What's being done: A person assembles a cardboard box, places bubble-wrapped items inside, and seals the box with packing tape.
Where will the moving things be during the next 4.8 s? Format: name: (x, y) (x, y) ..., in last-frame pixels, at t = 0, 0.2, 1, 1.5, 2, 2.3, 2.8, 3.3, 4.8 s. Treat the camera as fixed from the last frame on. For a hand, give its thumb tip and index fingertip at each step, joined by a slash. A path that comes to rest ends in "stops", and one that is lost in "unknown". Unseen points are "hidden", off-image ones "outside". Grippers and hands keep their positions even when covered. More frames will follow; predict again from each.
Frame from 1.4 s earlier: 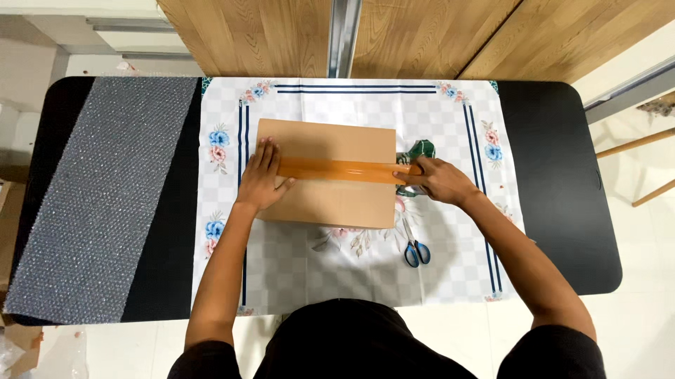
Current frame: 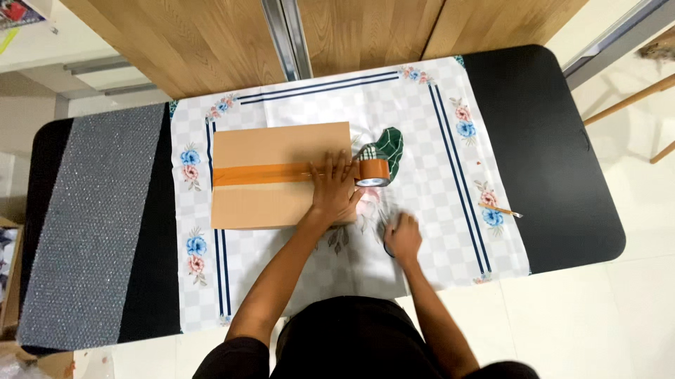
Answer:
roll of brown packing tape: (372, 173) (372, 173) (382, 173) (383, 175) (383, 175) (382, 175) (384, 171) (380, 168) (411, 188)
blue-handled scissors: (387, 238) (391, 236) (374, 210) (372, 207) (371, 200) (371, 196) (379, 221) (368, 229) (368, 229)
left hand: (363, 189)/(357, 162) (359, 168)/(360, 155) (385, 161)/(377, 165) (385, 166)/(379, 168) (384, 166)/(378, 167) (384, 165)/(378, 166) (384, 167)/(372, 167) (378, 162)/(373, 164) (346, 168)/(342, 141)
right hand: (388, 227)/(400, 216) (390, 249)/(399, 242) (375, 207)/(366, 223) (371, 212)/(372, 225) (371, 195)/(369, 213) (370, 189)/(369, 210) (376, 226)/(380, 237) (374, 166)/(381, 150) (354, 157)/(352, 165)

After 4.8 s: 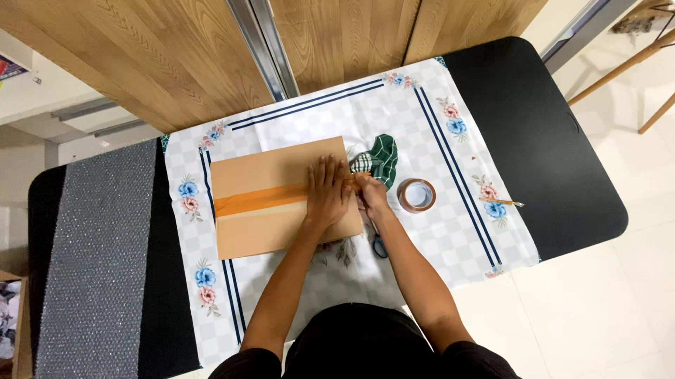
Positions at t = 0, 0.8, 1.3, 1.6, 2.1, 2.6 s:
left hand: (351, 186)/(343, 160) (337, 185)/(330, 154) (259, 197)/(250, 179) (244, 198)/(231, 180) (229, 192)/(243, 198) (241, 198)/(215, 182)
right hand: (356, 173)/(355, 181) (344, 180)/(352, 170) (280, 210)/(286, 179) (262, 197)/(281, 200) (318, 180)/(343, 160) (328, 178)/(344, 157)

